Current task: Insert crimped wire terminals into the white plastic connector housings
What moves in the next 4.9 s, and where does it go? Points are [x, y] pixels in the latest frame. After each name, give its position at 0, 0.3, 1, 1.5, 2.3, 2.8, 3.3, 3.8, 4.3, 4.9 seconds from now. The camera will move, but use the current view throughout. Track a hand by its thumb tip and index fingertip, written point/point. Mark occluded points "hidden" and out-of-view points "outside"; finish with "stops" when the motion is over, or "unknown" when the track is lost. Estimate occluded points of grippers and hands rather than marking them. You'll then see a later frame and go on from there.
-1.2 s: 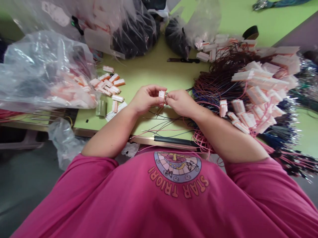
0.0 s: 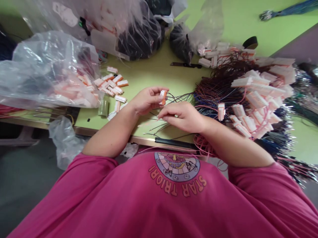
white and orange connector housing: [163, 97] [164, 99] [164, 98] [164, 98] [167, 100] [234, 95] hidden hidden hidden hidden
white and orange connector housing: [120, 99] [120, 99] [120, 99] [120, 99] [120, 99] [120, 99] [120, 99] hidden hidden [149, 92]
thin pink crimped wire: [159, 118] [171, 105] [170, 106] [171, 109] [171, 106] hidden hidden hidden hidden hidden
left hand: [167, 99]/[167, 91] [168, 99]/[168, 92] [167, 98]/[168, 92] [168, 101]/[168, 92] [171, 105]/[170, 95] [236, 92]/[240, 92] [257, 126]/[263, 123] [126, 107]/[131, 103] [130, 102]/[128, 101] [155, 93]/[156, 89]
right hand: [164, 117]/[158, 119] [179, 108]/[176, 108] [173, 106]/[170, 108] [173, 110]/[171, 115] [171, 108]/[170, 113] [191, 130]/[186, 128] [172, 88]/[166, 86] [193, 90]/[191, 90] [189, 106]/[182, 107] [183, 109]/[179, 111]

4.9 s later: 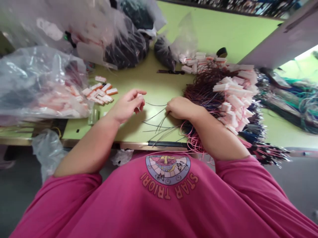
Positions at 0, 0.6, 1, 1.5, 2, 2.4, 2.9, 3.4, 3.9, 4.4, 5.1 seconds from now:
white and orange connector housing: [139, 98] [150, 92] [147, 94] [150, 97] [146, 96] [150, 100] [153, 101] [154, 102] [155, 102] stops
thin dark crimped wire: [158, 105] [159, 108] [154, 106] [159, 96] [155, 105] [156, 105] [161, 96] [161, 98] stops
left hand: [144, 98]/[145, 95] [152, 88]/[154, 88] [154, 94]/[152, 92] [154, 100]/[152, 91] [148, 103]/[152, 93] [154, 102]/[155, 94] [157, 102]/[154, 95] [159, 103]/[157, 96] [159, 102]/[158, 96] [162, 106]/[160, 100] [163, 104]/[160, 99]
right hand: [171, 111]/[168, 113] [166, 105]/[164, 108] [161, 112]/[156, 113] [164, 100]/[158, 100] [162, 115]/[156, 114] [160, 112]/[156, 114] [163, 97]/[160, 97] [165, 101]/[164, 104] [163, 100]/[160, 102] stops

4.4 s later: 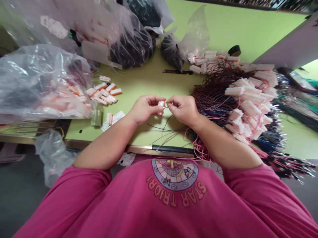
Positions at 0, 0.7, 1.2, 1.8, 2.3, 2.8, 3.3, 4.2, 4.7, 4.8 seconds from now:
white and orange connector housing: [161, 106] [162, 106] [163, 107] [163, 106] [162, 107] [155, 100] [158, 105] [159, 109] stops
thin dark crimped wire: [166, 103] [167, 102] [168, 102] [167, 102] [166, 101] [163, 95] [166, 98] hidden hidden hidden
left hand: [168, 109]/[166, 103] [170, 108]/[166, 102] [169, 107]/[166, 101] [170, 109]/[165, 101] [168, 109]/[165, 103] [162, 101]/[157, 94] [164, 106]/[160, 98] [164, 108]/[164, 105] [166, 108]/[164, 103] [167, 110]/[165, 105]
right hand: [168, 104]/[164, 105] [167, 103]/[165, 104] [167, 103]/[164, 104] [167, 102]/[164, 103] [167, 103]/[164, 105] [169, 105]/[163, 105] [168, 102]/[165, 104] [163, 108]/[164, 114] [165, 106]/[167, 110] [164, 107]/[166, 111]

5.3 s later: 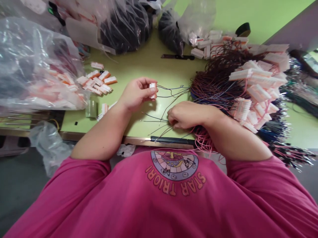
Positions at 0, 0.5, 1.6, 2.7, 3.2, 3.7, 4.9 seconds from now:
white and orange connector housing: [242, 109] [242, 109] [242, 109] [229, 96] [199, 98] [212, 98] [216, 84]
white and orange connector housing: [153, 90] [155, 92] [159, 96] [159, 95] [155, 92] stops
thin dark crimped wire: [161, 120] [160, 120] [168, 97] stops
thin dark crimped wire: hidden hidden hidden hidden [159, 119] [159, 118] [167, 115]
left hand: [158, 91]/[155, 84] [160, 93]/[158, 86] [164, 99]/[161, 88] [162, 98]/[161, 88] [157, 96]/[158, 86] stops
right hand: [177, 125]/[175, 127] [168, 123]/[162, 125] [170, 94]/[167, 98] [167, 95]/[165, 98] [169, 119]/[169, 122] [169, 117]/[166, 118] [174, 118]/[169, 117]

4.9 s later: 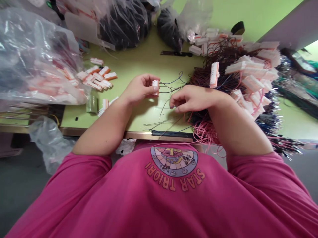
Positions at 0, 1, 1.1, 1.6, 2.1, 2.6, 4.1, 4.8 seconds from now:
white and orange connector housing: [214, 75] [162, 95] [170, 81] [184, 67] [183, 66] [177, 70] [166, 75] [160, 90]
white and orange connector housing: [156, 87] [156, 88] [158, 90] [160, 92] [160, 92] [162, 96] [161, 96] [164, 100]
thin dark crimped wire: [168, 108] [160, 117] [160, 109] [167, 92] [168, 92] [167, 96] [166, 97] [173, 98]
left hand: [159, 91]/[159, 82] [160, 94]/[160, 84] [162, 94]/[161, 85] [164, 95]/[163, 86] [164, 95]/[163, 86] [168, 98]/[164, 90] [166, 99]/[163, 90] [170, 100]/[167, 91]
right hand: [175, 111]/[170, 111] [169, 118]/[166, 120] [170, 115]/[162, 114] [169, 92]/[166, 95] [172, 92]/[168, 96] [167, 96]/[166, 100] [168, 99]/[167, 102] [174, 144]/[179, 146]

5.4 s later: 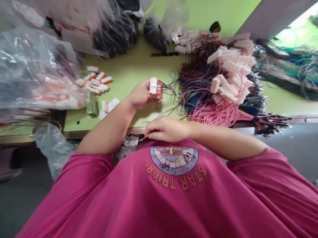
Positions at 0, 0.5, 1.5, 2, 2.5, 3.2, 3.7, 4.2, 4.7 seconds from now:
white and orange connector housing: [154, 85] [159, 85] [161, 87] hidden hidden hidden hidden hidden hidden
white and orange connector housing: [159, 93] [158, 95] [160, 97] [235, 55] hidden hidden hidden hidden hidden
white and orange connector housing: [104, 106] [104, 106] [104, 106] [104, 106] [104, 106] [120, 92] [170, 66] [214, 56] [197, 64]
thin pink crimped wire: [144, 138] [166, 99] [165, 97] hidden hidden hidden hidden hidden hidden
left hand: [164, 95]/[162, 86] [163, 92]/[162, 85] [165, 92]/[161, 85] [231, 68]/[232, 68] [167, 97]/[174, 93] [124, 93]/[122, 93] [174, 70]/[174, 53] [217, 60]/[214, 57] [200, 70]/[198, 59]
right hand: [152, 134]/[147, 136] [167, 97]/[166, 103] [164, 94]/[163, 100] [165, 109]/[162, 112] [157, 89]/[156, 89] [157, 94]/[153, 97] [157, 93]/[155, 95] [159, 96]/[154, 98] [163, 98]/[158, 100]

